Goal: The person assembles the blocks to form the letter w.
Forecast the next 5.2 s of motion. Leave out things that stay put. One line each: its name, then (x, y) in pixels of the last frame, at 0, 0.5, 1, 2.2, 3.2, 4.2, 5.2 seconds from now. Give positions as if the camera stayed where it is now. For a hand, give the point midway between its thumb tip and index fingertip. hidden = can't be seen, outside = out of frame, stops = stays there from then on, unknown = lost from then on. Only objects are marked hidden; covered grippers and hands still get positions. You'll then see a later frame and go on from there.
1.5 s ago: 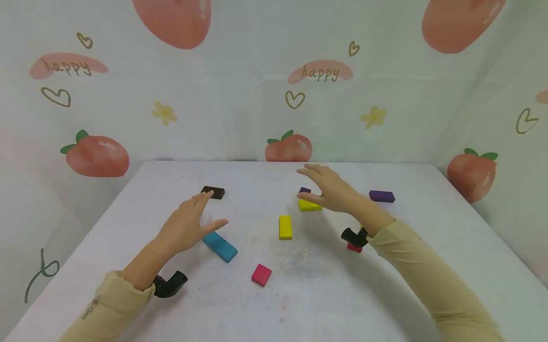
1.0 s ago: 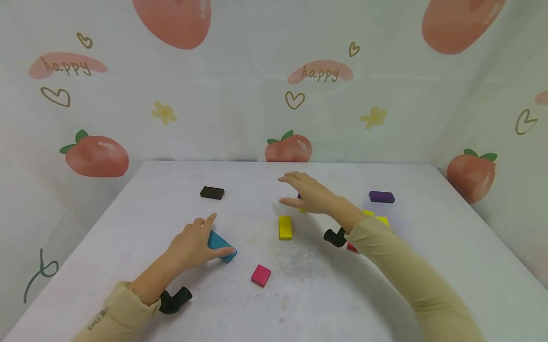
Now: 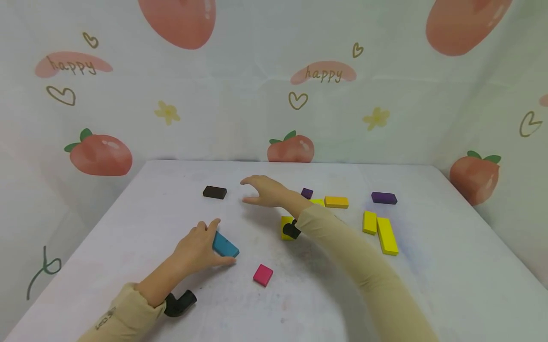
long blue block: (224, 245) (227, 243) (243, 232) stops
dark brown block: (215, 192) (215, 192) (215, 192) (214, 191) (223, 191) (229, 201) (229, 206)
left hand: (221, 244) (224, 243) (240, 233) (242, 236) stops
right hand: (239, 193) (226, 192) (225, 190) (216, 195) (227, 192) (234, 206) (231, 212)

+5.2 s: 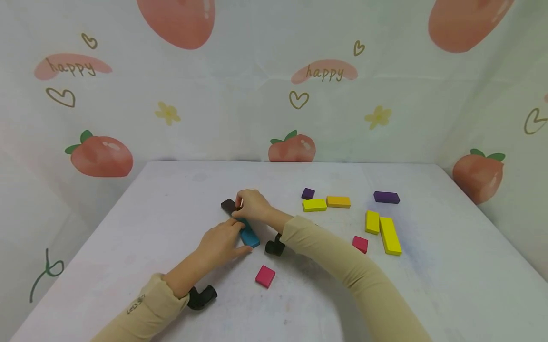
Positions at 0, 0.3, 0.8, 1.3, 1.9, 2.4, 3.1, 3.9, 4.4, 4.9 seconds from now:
left hand: (242, 241) (243, 240) (243, 240) (243, 238) (242, 235) (242, 234) (243, 234) (241, 227) stops
right hand: (232, 213) (230, 206) (228, 208) (230, 207) (233, 205) (235, 204) (237, 204) (258, 203) (265, 230) (263, 264)

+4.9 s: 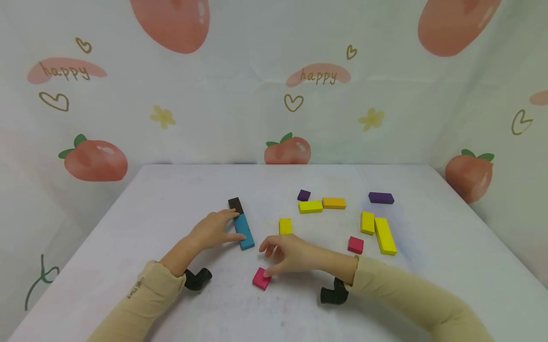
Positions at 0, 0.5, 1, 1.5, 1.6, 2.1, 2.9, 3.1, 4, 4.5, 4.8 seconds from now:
pink square block: (261, 278) (261, 278) (261, 277) (262, 276) (264, 274) (266, 260) (263, 248) stops
right hand: (259, 266) (257, 276) (255, 280) (256, 280) (258, 278) (262, 264) (258, 252) (258, 252) (255, 253) (255, 253) (259, 245)

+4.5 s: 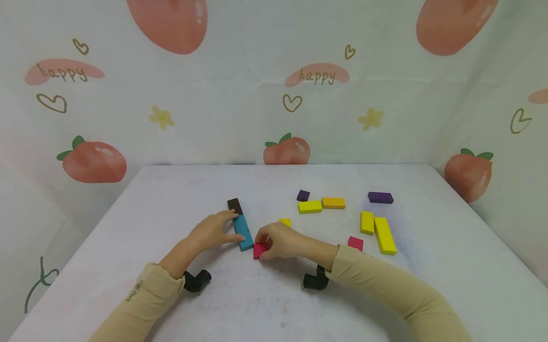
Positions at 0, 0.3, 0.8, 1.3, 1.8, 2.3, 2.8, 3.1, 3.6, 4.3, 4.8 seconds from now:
yellow rectangular block: (285, 221) (285, 221) (285, 221) (285, 221) (285, 230) (286, 231) (285, 231) (281, 230) (277, 231) stops
right hand: (255, 254) (258, 246) (276, 230) (281, 231) (283, 231) (282, 232) (281, 232) (278, 232) (274, 234) (272, 237) (272, 239)

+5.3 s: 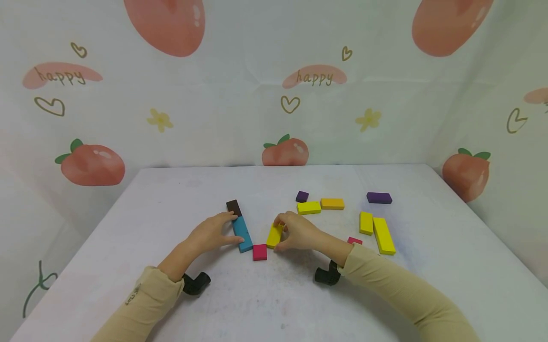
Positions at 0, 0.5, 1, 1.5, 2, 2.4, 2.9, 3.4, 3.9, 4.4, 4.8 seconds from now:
yellow rectangular block: (308, 207) (308, 207) (308, 207) (308, 207) (308, 207) (308, 207) (305, 206) (304, 206) (304, 204) (298, 206) (290, 208)

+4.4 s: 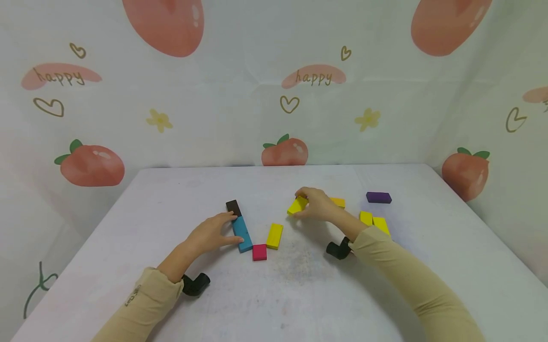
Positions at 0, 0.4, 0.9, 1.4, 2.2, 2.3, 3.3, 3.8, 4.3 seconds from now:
yellow rectangular block: (297, 205) (290, 208) (284, 208) (281, 211) stops
right hand: (292, 206) (284, 208) (278, 209) (276, 211) stops

